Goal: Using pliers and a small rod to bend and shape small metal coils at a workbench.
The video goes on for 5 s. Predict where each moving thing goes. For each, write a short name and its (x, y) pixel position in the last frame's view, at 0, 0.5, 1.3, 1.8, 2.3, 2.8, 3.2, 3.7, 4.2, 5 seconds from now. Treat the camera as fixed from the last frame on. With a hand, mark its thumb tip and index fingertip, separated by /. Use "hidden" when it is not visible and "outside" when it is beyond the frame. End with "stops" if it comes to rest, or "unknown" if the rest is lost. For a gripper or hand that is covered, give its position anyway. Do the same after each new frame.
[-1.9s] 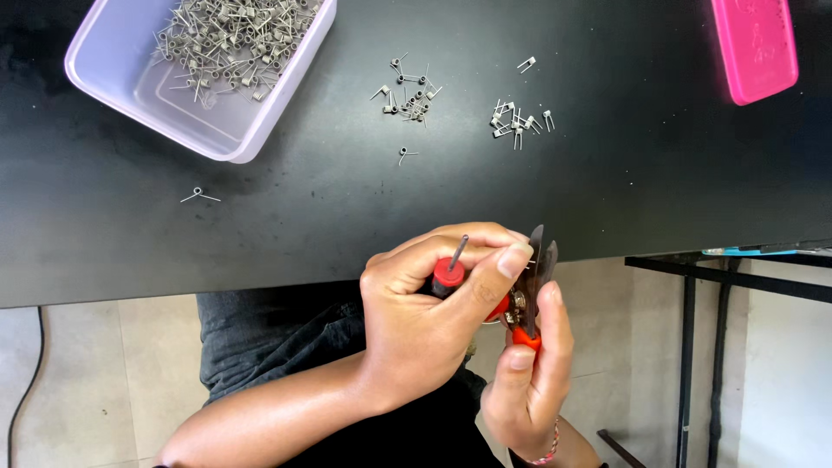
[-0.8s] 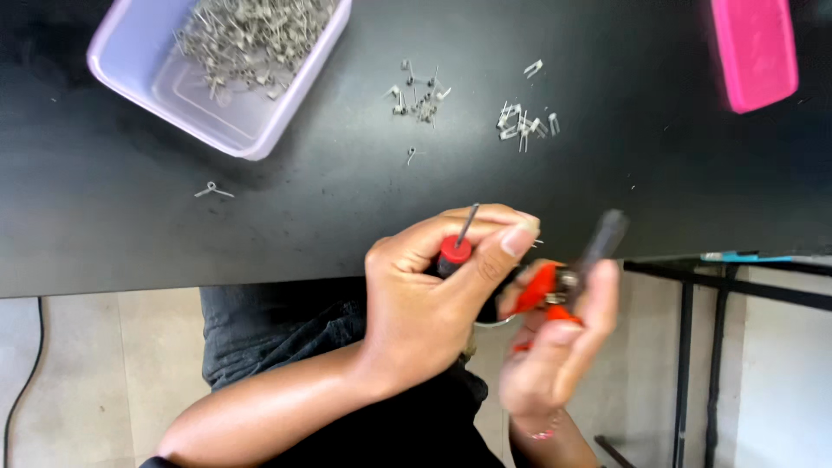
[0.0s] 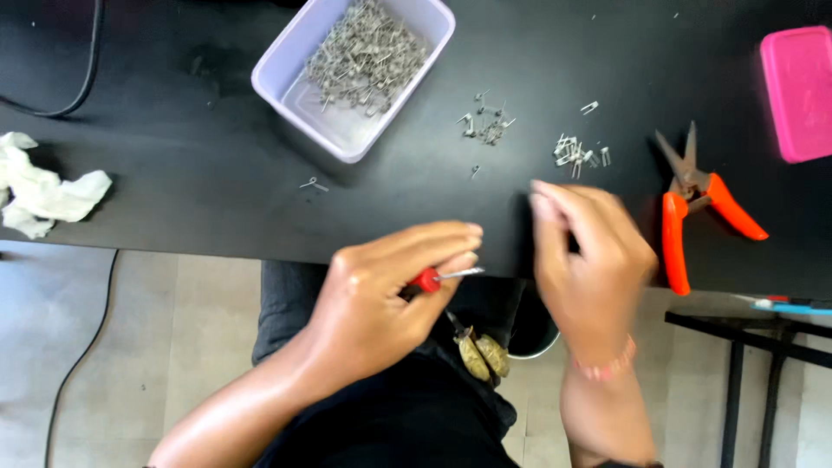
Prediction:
red and black handled rod: (428, 279) (422, 293) (445, 336) (449, 345) (452, 339) (464, 301) (459, 299) (451, 295) (473, 290) (509, 281)
pliers with yellowish wrapped handles: (477, 351) (477, 351) (477, 351) (477, 351) (477, 351) (471, 350) (551, 355) (537, 342) (530, 344) (528, 345)
small metal coil: (474, 170) (494, 226) (530, 326) (516, 352) (506, 354) (512, 301) (518, 289) (509, 282) (507, 285) (504, 289)
left hand: (465, 263)/(478, 245) (448, 286)/(468, 269) (469, 333)/(481, 316) (470, 352)/(481, 344) (494, 352)/(481, 346) (500, 292)/(506, 315) (505, 291)/(510, 296) (491, 286)/(499, 284) (466, 279)/(500, 264) (481, 295)/(500, 287)
right hand: (548, 194)/(537, 189) (495, 188)/(487, 202) (535, 335)/(540, 322) (503, 354)/(525, 353) (514, 366)/(509, 365) (459, 364)/(467, 311) (569, 363)/(583, 341) (551, 357)/(569, 350) (532, 356)/(557, 354) (538, 362)/(562, 354)

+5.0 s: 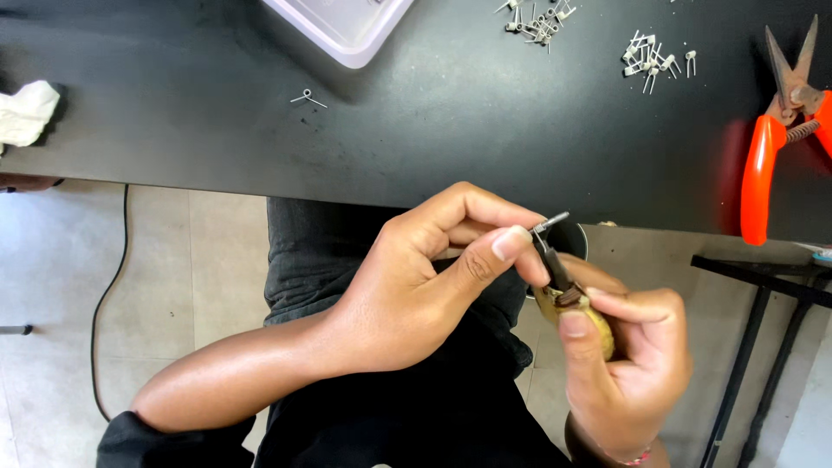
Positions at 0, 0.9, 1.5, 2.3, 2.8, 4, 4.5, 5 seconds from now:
red and black handled rod: (553, 221) (554, 215) (555, 215) (539, 213) (463, 228) (553, 250) (492, 250) (576, 241)
pliers with yellowish wrapped handles: (569, 302) (568, 295) (569, 291) (574, 302) (576, 303) (583, 308) (587, 312) (590, 307)
small metal coil: (538, 230) (540, 225) (544, 226) (549, 212) (538, 219) (547, 249) (551, 241) (562, 243)
left hand: (515, 240)/(538, 229) (515, 226)/(534, 234) (518, 228)/(534, 235) (542, 230)/(538, 193) (518, 206)/(534, 209) (523, 253)/(533, 205) (547, 279)/(552, 221) (546, 265)/(544, 251)
right hand: (573, 318)/(602, 309) (580, 319)/(602, 305) (573, 314)/(598, 303) (570, 318)/(604, 321) (570, 319)/(608, 327) (582, 321)/(613, 313) (579, 326)/(615, 318) (585, 321)/(620, 316)

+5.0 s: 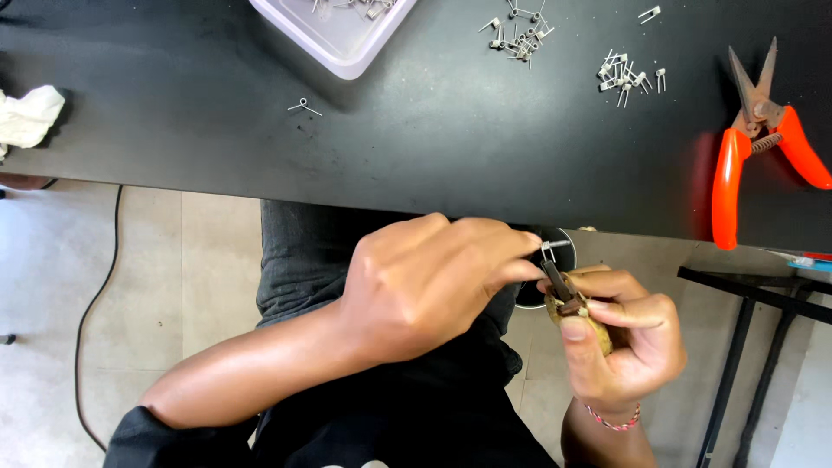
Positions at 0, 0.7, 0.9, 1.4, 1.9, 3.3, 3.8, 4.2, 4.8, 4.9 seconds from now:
red and black handled rod: (556, 243) (483, 250) (493, 253) (483, 247) (486, 246) (544, 351) (526, 348) (484, 307) (450, 313) (446, 300)
pliers with yellowish wrapped handles: (571, 306) (571, 308) (573, 310) (571, 311) (575, 319) (517, 348) (555, 347) (568, 350) (544, 333) (551, 336)
small metal coil: (546, 247) (546, 245) (557, 249) (545, 245) (546, 251) (486, 331) (506, 328) (524, 331) hidden hidden
left hand: (529, 265)/(528, 254) (526, 262)/(524, 210) (538, 261)/(551, 228) (531, 246)/(547, 184) (539, 243)/(537, 245) (526, 317)/(515, 324) (515, 319)/(513, 330) (511, 323)/(524, 333) (507, 337)/(496, 344) (512, 317)/(499, 331)
right hand: (569, 323)/(602, 318) (571, 325)/(601, 317) (577, 328)/(602, 324) (573, 325)/(603, 321) (577, 334)/(607, 330) (527, 365)/(506, 299) (554, 381)/(568, 349) (583, 383)/(594, 347) (562, 347)/(570, 336) (568, 353)/(578, 338)

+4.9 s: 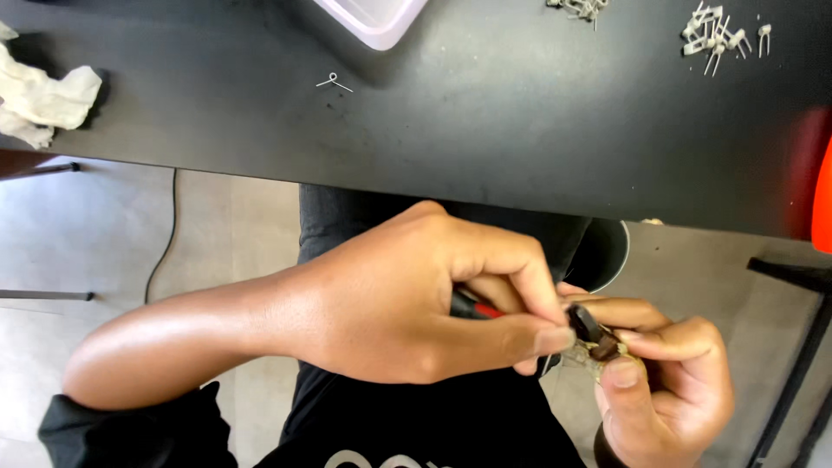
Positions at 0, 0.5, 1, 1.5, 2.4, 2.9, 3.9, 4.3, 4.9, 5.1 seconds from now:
red and black handled rod: (484, 309) (496, 270) (495, 273) (512, 268) (504, 301) (500, 354) (493, 334) (506, 337) (509, 322) (505, 327)
pliers with yellowish wrapped handles: (602, 346) (602, 343) (609, 347) (598, 349) (607, 369) (607, 432) (649, 453) (643, 446) (647, 402) (622, 400)
small metal coil: hidden hidden hidden hidden hidden (523, 440) (551, 408) hidden hidden hidden
left hand: (560, 336)/(544, 349) (576, 275)/(560, 297) (578, 277)/(567, 292) (590, 274)/(570, 284) (583, 318)/(572, 319) (525, 429)/(524, 376) (544, 398)/(561, 385) (552, 405)/(567, 400) (549, 378)/(581, 369) (560, 385)/(577, 377)
right hand: (621, 369)/(634, 351) (608, 372)/(641, 359) (610, 372)/(652, 355) (603, 373)/(642, 360) (623, 389)/(644, 365) outside/(630, 456) (579, 421)/(639, 438) (572, 418)/(612, 420) (581, 387)/(619, 379) (552, 403)/(609, 379)

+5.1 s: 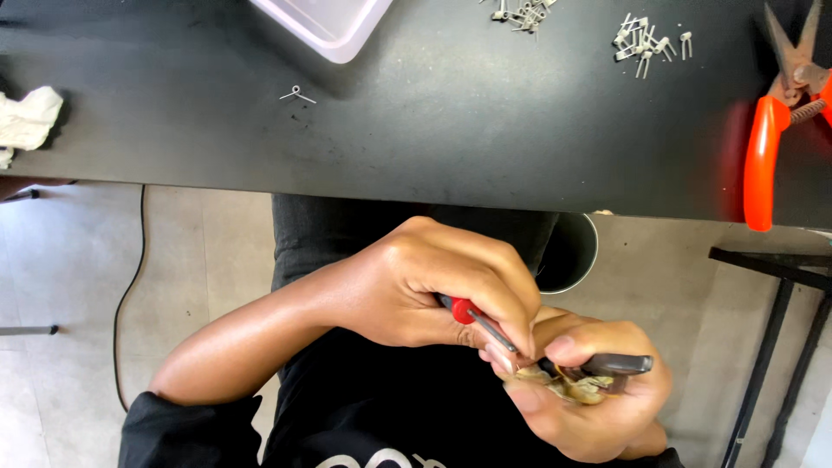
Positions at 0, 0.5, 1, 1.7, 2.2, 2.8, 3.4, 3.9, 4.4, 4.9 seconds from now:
orange-handled snips: (793, 91) (793, 91) (793, 91) (664, 223) (638, 224) (638, 230) (790, 115) (817, 105) stops
red and black handled rod: (463, 311) (447, 321) (477, 290) (601, 160) (593, 158) (600, 157) (520, 152) (447, 157) (435, 255) (430, 242)
pliers with yellowish wrapped handles: (585, 380) (590, 352) (504, 294) stops
small metal coil: hidden (529, 366) (571, 308) (697, 160) (687, 155) (697, 156) (588, 139) (524, 129) (524, 129) (582, 72)
left hand: (514, 360)/(530, 351) (507, 352)/(530, 345) (561, 282)/(573, 303) (680, 136)/(704, 152) (667, 131)/(689, 148) (666, 129)/(696, 149) (484, 153)/(522, 147) (485, 126)/(515, 82) (447, 262)/(454, 258) (441, 241)/(435, 244)
right hand: (516, 384)/(564, 355) (575, 336)/(584, 321) (764, 217)/(761, 211) (678, 289)/(732, 194) (647, 283)/(685, 201) (661, 287)/(699, 203) (760, 127)/outside (618, 158)/(601, 145) (562, 172)/(537, 165) (597, 119)/(580, 93)

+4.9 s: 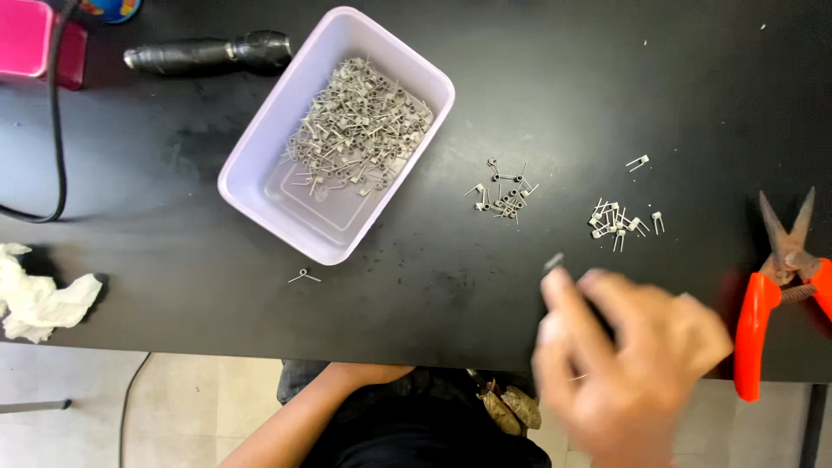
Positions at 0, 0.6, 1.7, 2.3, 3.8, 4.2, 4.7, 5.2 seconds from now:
red and black handled rod: (429, 362) (424, 346) (439, 447) outside outside (443, 463) (439, 452) (455, 452)
pliers with yellowish wrapped handles: (504, 406) (504, 406) (504, 406) (504, 406) (500, 415) outside (563, 467) outside
small metal coil: hidden hidden hidden outside outside (529, 437) (522, 429) (494, 447)
left hand: (441, 357)/(435, 357) (437, 354)/(447, 341) outside/(486, 440) outside outside/(508, 465) outside/(507, 467) (494, 464)/(501, 455) (468, 439)/(513, 456)
right hand: (571, 305)/(553, 280) (542, 238)/(515, 196) (549, 395)/(545, 411) outside (489, 426)/(495, 403) outside outside outside

